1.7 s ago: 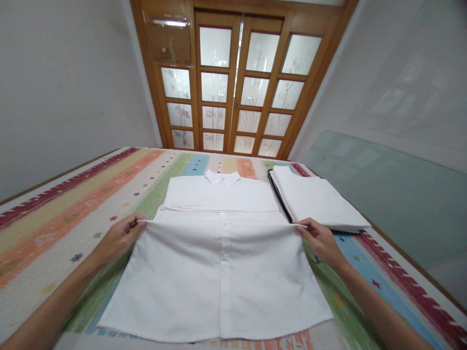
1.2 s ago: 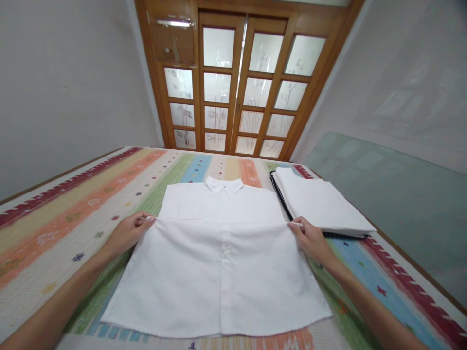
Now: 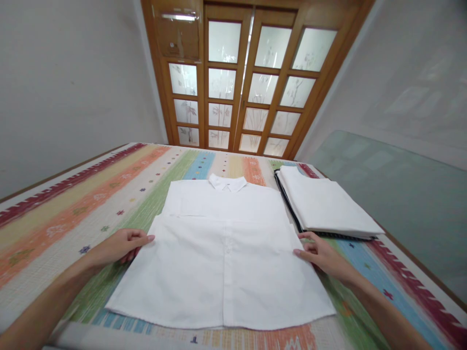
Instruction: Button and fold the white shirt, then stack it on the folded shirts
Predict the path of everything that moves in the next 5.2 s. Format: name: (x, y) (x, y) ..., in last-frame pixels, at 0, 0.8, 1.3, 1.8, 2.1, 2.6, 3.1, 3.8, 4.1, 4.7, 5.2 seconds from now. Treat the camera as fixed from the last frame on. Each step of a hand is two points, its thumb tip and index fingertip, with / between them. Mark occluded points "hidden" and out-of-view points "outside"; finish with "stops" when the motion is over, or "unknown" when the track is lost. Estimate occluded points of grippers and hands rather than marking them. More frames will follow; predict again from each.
white collared shirt: (227, 251) (226, 246) (225, 227) (226, 222) (226, 215) stops
left hand: (158, 241)/(142, 251) (153, 230)/(152, 229) (156, 211)/(154, 210) (160, 216)/(155, 200) (160, 204)/(159, 191) (169, 196)/(167, 184) (170, 182)/(170, 178) (181, 211)/(182, 202) (167, 215)/(165, 209) (161, 227)/(152, 232) (161, 231)/(150, 237)
right hand: (295, 249)/(296, 240) (301, 251)/(291, 242) (295, 221)/(291, 215) (289, 232)/(282, 207) (285, 213)/(282, 201) (277, 200)/(278, 189) (274, 186)/(276, 185) (262, 220)/(263, 209) (277, 232)/(276, 219) (295, 238)/(294, 233) (293, 239)/(299, 247)

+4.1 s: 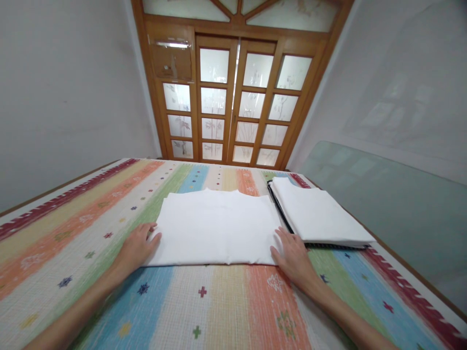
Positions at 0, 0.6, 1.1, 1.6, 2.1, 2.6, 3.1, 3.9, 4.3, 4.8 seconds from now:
left hand: (160, 235)/(158, 228) (153, 250)/(142, 256) (153, 255)/(140, 262) (147, 267)/(135, 272) (148, 263)/(124, 279) (148, 264)/(123, 281) (193, 235)/(191, 227) (192, 224)/(189, 213) (217, 217)/(217, 208) (193, 210)/(189, 202)
right hand: (274, 247)/(272, 232) (292, 253)/(291, 247) (290, 254)/(297, 262) (294, 263)/(301, 270) (295, 259)/(299, 267) (297, 261)/(302, 270) (246, 244)/(244, 234) (248, 240)/(255, 224) (222, 220)/(221, 210) (257, 213)/(261, 205)

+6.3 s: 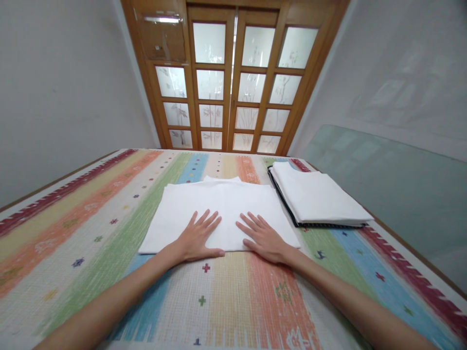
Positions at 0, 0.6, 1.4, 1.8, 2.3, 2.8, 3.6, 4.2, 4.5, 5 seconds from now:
white collared shirt: (219, 216) (219, 216) (219, 217) (219, 219) (227, 223) (219, 231) (219, 233) (217, 227) (218, 227) (221, 228)
left hand: (224, 254)/(223, 218) (244, 245)/(235, 217) (250, 240)/(244, 219) (243, 239)/(242, 220) (212, 235)/(216, 214) (186, 207)/(179, 200) (193, 207)/(192, 197) (186, 195)/(184, 195) (184, 196)/(185, 194) (165, 187)/(161, 191)
right hand: (244, 243)/(237, 222) (252, 212)/(254, 203) (210, 191)/(213, 182) (214, 189)/(219, 181) (231, 190)/(240, 180) (243, 205)/(255, 181) (250, 213)/(247, 200) (254, 203)/(254, 194) (258, 197)/(259, 194) (278, 188)/(277, 187)

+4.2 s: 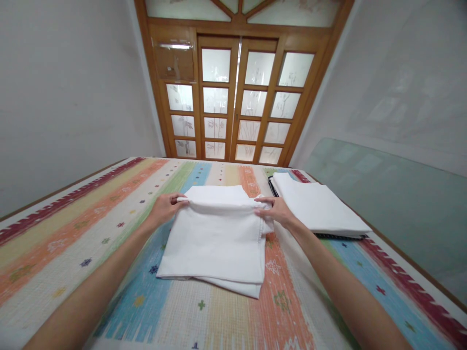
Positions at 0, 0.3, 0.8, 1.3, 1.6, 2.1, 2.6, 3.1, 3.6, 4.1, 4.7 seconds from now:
left hand: (190, 202)/(188, 201) (188, 202)/(189, 201) (173, 193)/(169, 196) (191, 209)/(186, 205) (194, 230)/(194, 218) (192, 259)/(200, 234) (200, 258)/(210, 244) (203, 253)/(213, 243) (205, 260)/(209, 256) (209, 271)/(212, 262) (231, 273)/(241, 248)
right hand: (254, 212)/(254, 203) (257, 206)/(258, 203) (275, 197)/(275, 196) (251, 209)/(250, 202) (253, 226)/(250, 211) (266, 220)/(258, 210) (236, 264)/(226, 246) (237, 250)/(232, 250) (240, 266)/(232, 257) (235, 276)/(239, 271) (237, 227)/(232, 214)

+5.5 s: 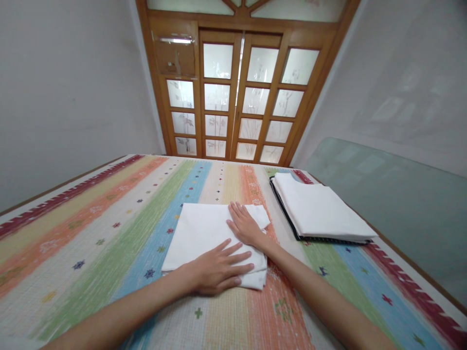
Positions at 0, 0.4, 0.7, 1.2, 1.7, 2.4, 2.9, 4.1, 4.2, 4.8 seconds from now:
white collared shirt: (218, 242) (218, 242) (218, 242) (218, 242) (218, 242) (220, 236) (226, 235) (223, 240) (225, 238) (249, 224)
left hand: (241, 284)/(256, 270) (220, 216)/(221, 206) (213, 217)/(213, 204) (211, 216)/(213, 204) (197, 202)/(198, 192) (214, 206)/(210, 207) (202, 222)/(193, 230) (201, 221)/(203, 224) (201, 221)/(204, 224) (224, 217)/(223, 206)
right hand: (229, 221)/(228, 207) (228, 224)/(228, 209) (227, 229)/(225, 213) (226, 283)/(213, 253) (228, 297)/(213, 264) (219, 273)/(207, 267) (263, 228)/(259, 225) (249, 238)/(246, 227) (251, 234)/(248, 228) (274, 219)/(269, 209)

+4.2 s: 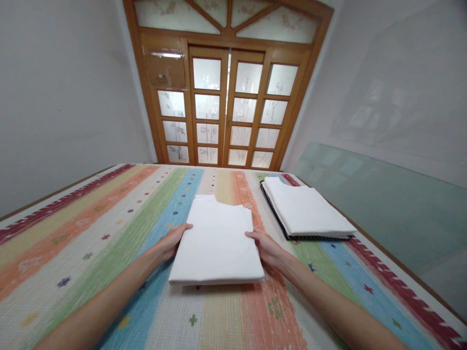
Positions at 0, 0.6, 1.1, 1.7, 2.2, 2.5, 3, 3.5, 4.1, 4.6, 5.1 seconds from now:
white collared shirt: (218, 242) (241, 226) (290, 196) (303, 202) stops
left hand: (195, 227)/(197, 230) (217, 221)/(216, 211) (269, 193)/(260, 185) (286, 199)/(277, 190) (289, 202)/(283, 195) (289, 206)/(277, 195) (275, 218)/(274, 210) (207, 215)/(208, 213) stops
right hand: (244, 237)/(241, 231) (264, 220)/(260, 211) (309, 193)/(305, 185) (322, 198)/(322, 193) (323, 202)/(323, 196) (321, 202)/(324, 196) (305, 195)/(305, 187) (292, 194)/(292, 192) (277, 194)/(275, 188) (302, 199)/(305, 195) (296, 192)/(301, 190)

